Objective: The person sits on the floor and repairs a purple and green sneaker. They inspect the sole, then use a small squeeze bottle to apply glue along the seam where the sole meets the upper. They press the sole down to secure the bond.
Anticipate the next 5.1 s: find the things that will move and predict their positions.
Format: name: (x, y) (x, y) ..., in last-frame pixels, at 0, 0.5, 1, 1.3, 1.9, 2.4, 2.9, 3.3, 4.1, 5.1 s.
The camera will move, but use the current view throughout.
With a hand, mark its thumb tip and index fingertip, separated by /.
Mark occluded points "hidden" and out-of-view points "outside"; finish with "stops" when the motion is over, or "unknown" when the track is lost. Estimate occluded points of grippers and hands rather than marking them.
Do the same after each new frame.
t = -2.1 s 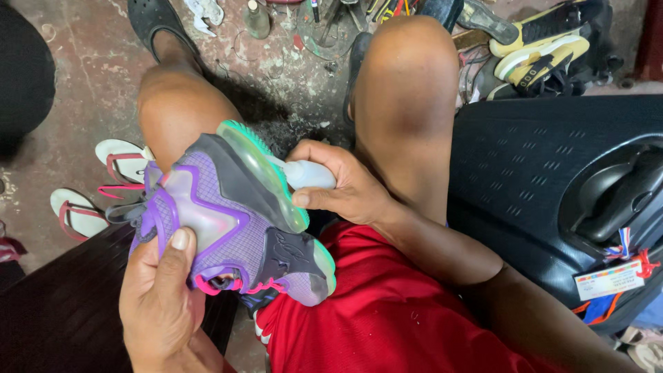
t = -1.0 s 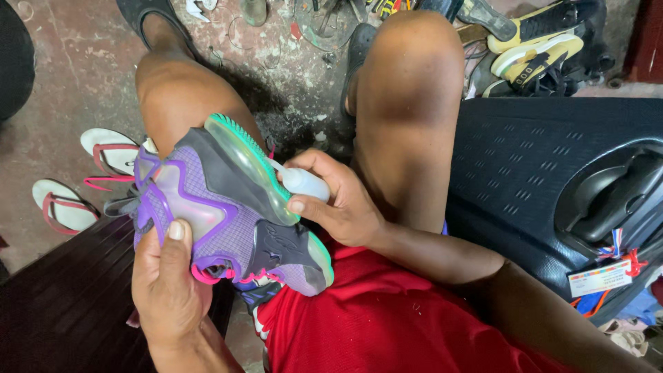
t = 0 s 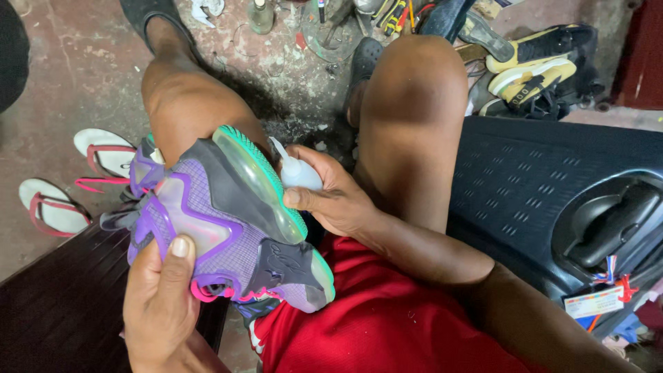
purple and green sneaker: (230, 222) (235, 228) (188, 239) (176, 231) (172, 230) (178, 229) (180, 230) (179, 230) (180, 226) (182, 217)
small translucent glue squeeze bottle: (297, 172) (299, 170) (358, 125) (351, 130) (342, 140) (336, 148) (346, 136) (346, 136) (340, 142) (354, 125)
left hand: (180, 244)/(208, 225) (192, 242)/(202, 218) (159, 230)/(175, 213) (141, 171)/(163, 183) (151, 149)/(156, 181) (156, 150)/(162, 179) (162, 157)/(163, 184) (157, 158)/(164, 186) (157, 156)/(166, 179) (150, 157)/(170, 174)
right hand: (288, 196)/(281, 174) (281, 194)/(277, 171) (371, 146)/(356, 106) (363, 139)/(353, 99) (343, 157)/(352, 102) (334, 164)/(340, 112) (342, 154)/(354, 98) (342, 153)/(356, 98) (338, 162)/(348, 108) (358, 140)/(360, 98)

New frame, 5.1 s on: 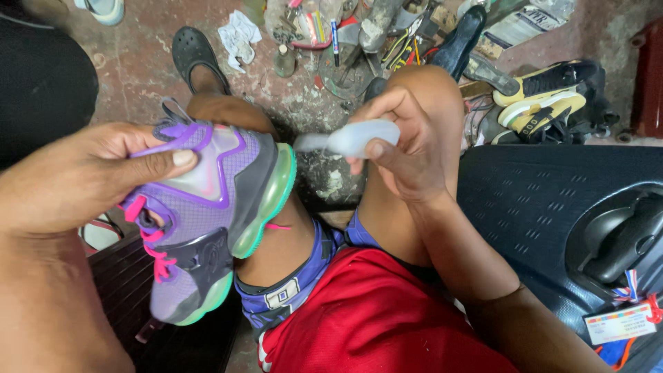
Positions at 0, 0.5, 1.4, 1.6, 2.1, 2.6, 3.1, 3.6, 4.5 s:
purple and green sneaker: (210, 216) (263, 212) (255, 216) (255, 208) (253, 202) (257, 206) (253, 209) (262, 201) (297, 184)
small translucent glue squeeze bottle: (360, 138) (346, 156) (305, 141) (302, 127) (298, 115) (295, 113) (297, 118) (331, 111) (373, 124)
left hand: (191, 161)/(204, 178) (208, 198)/(231, 176) (210, 214)/(232, 199) (219, 210)/(239, 194) (212, 205)/(231, 188) (208, 209)/(232, 196) (204, 203)/(224, 186) (212, 218)/(230, 192) (276, 194)/(288, 183)
right hand: (364, 150)/(367, 116) (339, 170)/(331, 144) (292, 157)/(289, 144) (287, 140)/(288, 135) (282, 128)/(284, 128) (282, 134)/(280, 126) (285, 142)/(277, 126) (318, 150)/(307, 128) (356, 152)/(345, 132)

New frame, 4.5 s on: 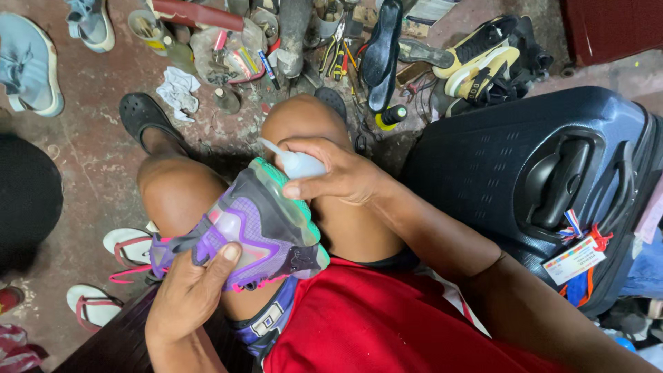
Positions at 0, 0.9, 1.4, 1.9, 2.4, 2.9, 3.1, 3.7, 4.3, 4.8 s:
purple and green sneaker: (254, 230) (248, 239) (246, 216) (261, 218) (229, 194) (238, 165) (236, 163) (230, 157) (243, 158) (247, 157)
small translucent glue squeeze bottle: (299, 165) (307, 186) (323, 159) (325, 155) (384, 146) (394, 133) (392, 135) (380, 134) (382, 133) (386, 134)
left hand: (234, 248)/(247, 230) (212, 250)/(229, 221) (238, 252)/(251, 222) (260, 231)/(265, 223) (234, 241)/(235, 222) (252, 160)/(171, 165) (266, 144)/(185, 142) (282, 131)/(209, 117) (268, 144)/(187, 141) (251, 180)/(166, 187)
right hand: (287, 197)/(278, 177) (290, 220)/(281, 201) (307, 189)/(300, 177) (304, 176)/(300, 164) (387, 159)/(373, 134) (403, 147)/(395, 113) (396, 151)/(397, 107) (377, 150)/(388, 109) stops

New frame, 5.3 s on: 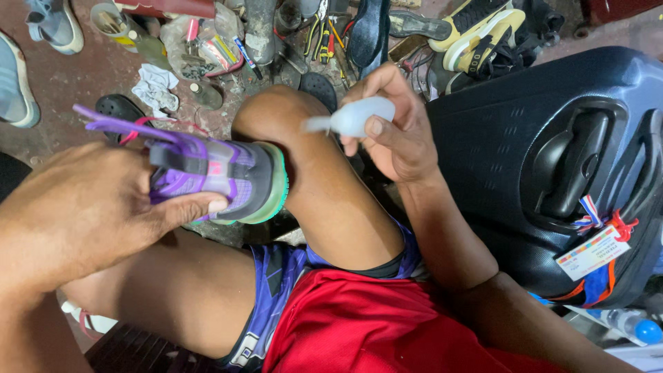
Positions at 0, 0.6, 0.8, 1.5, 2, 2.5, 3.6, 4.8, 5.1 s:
purple and green sneaker: (207, 178) (212, 190) (213, 193) (211, 201) (210, 200) (210, 212) (163, 219) (160, 207) (162, 207)
small translucent glue squeeze bottle: (359, 116) (306, 156) (302, 159) (300, 160) (298, 164) (297, 167) (324, 168) (320, 177) (318, 178)
left hand: (215, 206)/(161, 213) (231, 228)/(221, 205) (239, 227)/(223, 207) (245, 244)/(226, 222) (227, 237)/(216, 213) (243, 259)/(221, 237) (192, 254)/(157, 236) (196, 240)/(124, 256) (196, 239)/(130, 251)
right hand: (364, 127)/(364, 95) (291, 174)/(293, 148) (285, 177)/(288, 152) (287, 180)/(283, 157) (286, 190)/(276, 162) (292, 199)/(285, 176) (328, 186)/(327, 151) (318, 194)/(314, 160) (317, 195)/(313, 161)

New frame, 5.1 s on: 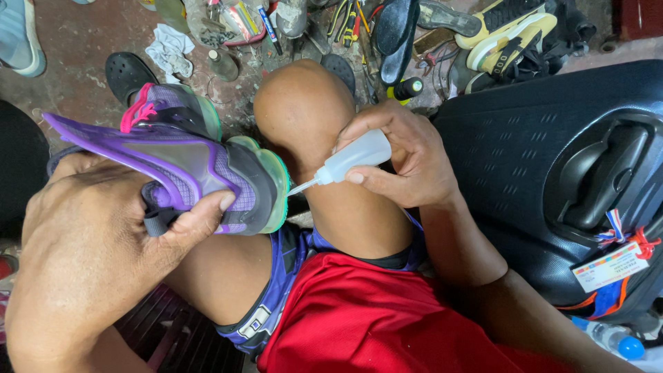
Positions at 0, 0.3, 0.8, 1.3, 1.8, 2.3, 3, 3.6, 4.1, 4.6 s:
purple and green sneaker: (192, 166) (192, 167) (195, 165) (197, 167) (194, 163) (174, 133) (167, 124) (165, 117) (168, 129) (170, 125)
small translucent glue squeeze bottle: (354, 156) (354, 157) (357, 156) (357, 154) (383, 112) (259, 55) (294, 138) (296, 141) hidden hidden
left hand: (223, 204)/(154, 208) (222, 206)/(153, 212) (222, 205)/(158, 207) (225, 206)/(174, 192) (214, 203)/(186, 187) (201, 155)/(172, 151) (194, 154)/(164, 154) (186, 150)/(162, 146) (193, 149)/(167, 148) (177, 145)/(163, 140)
right hand: (350, 174)/(351, 139) (350, 175)/(351, 139) (353, 174)/(354, 138) (353, 171)/(356, 134) (386, 134)/(389, 95) (244, 69)/(254, 58) (287, 138)/(289, 127) (311, 136)/(320, 134) (233, 101)/(244, 131) (250, 111)/(241, 124)

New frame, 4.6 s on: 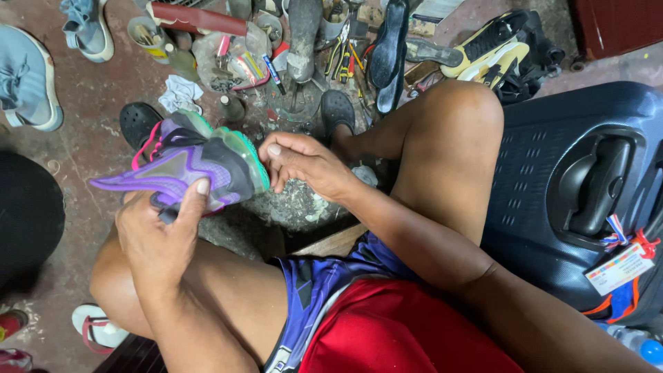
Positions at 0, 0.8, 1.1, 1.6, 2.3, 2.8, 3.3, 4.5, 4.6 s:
left hand: (203, 184)/(187, 180) (214, 186)/(204, 182) (203, 183)/(195, 182) (206, 184)/(199, 183) (217, 180)/(194, 181) (220, 182)/(196, 182) (213, 180)/(193, 172) (218, 181)/(198, 177) (217, 179)/(199, 175)
right hand: (270, 148)/(260, 161) (265, 157)/(279, 168) (271, 165)/(275, 167) (266, 171)/(274, 174) (276, 177)/(269, 165) (274, 178)/(271, 166) (286, 183)/(274, 169) (282, 182)/(272, 162) (282, 181)/(272, 162)

